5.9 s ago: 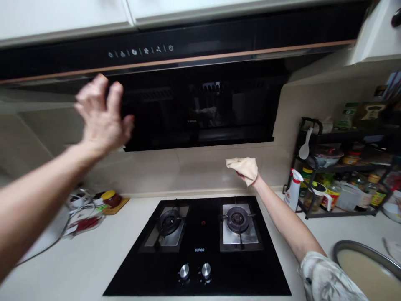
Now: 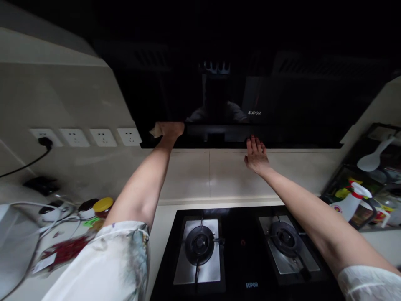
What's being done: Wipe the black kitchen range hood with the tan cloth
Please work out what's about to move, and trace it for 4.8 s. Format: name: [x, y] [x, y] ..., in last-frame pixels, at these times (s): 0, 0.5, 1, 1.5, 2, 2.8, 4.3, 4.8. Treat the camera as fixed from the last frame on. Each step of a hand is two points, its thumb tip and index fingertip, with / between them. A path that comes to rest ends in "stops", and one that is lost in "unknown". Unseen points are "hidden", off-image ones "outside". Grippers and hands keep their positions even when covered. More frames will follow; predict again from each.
tan cloth: [160, 129] [171, 126] [182, 123] [164, 130] [169, 131] [184, 123] [288, 124] [254, 126]
right hand: [247, 157]/[248, 139] [246, 157]/[246, 139] [247, 157]/[248, 139] [247, 157]/[249, 139] [247, 158]/[249, 140] [244, 157]/[246, 139] [312, 161]/[306, 143] [314, 160]/[308, 143]

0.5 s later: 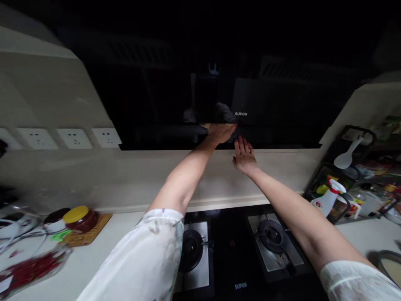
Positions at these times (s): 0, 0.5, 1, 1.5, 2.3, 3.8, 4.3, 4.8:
tan cloth: [156, 127] [168, 124] [148, 131] [153, 132] [171, 124] [274, 126] [242, 127] [204, 129]
right hand: [234, 158]/[235, 141] [236, 158]/[236, 141] [236, 159]/[237, 141] [236, 159]/[237, 141] [233, 159]/[234, 140] [295, 161]/[290, 144] stops

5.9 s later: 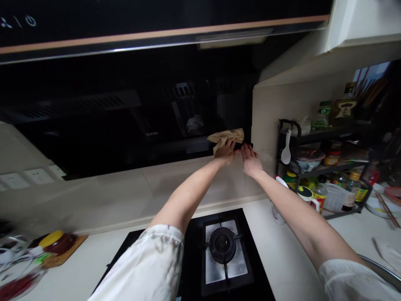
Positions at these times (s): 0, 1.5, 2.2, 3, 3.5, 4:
tan cloth: [226, 137] [166, 151] [208, 153] hidden hidden [221, 148]
left hand: [238, 149]/[235, 140] [188, 151]/[182, 143] [208, 157]/[211, 154] unknown

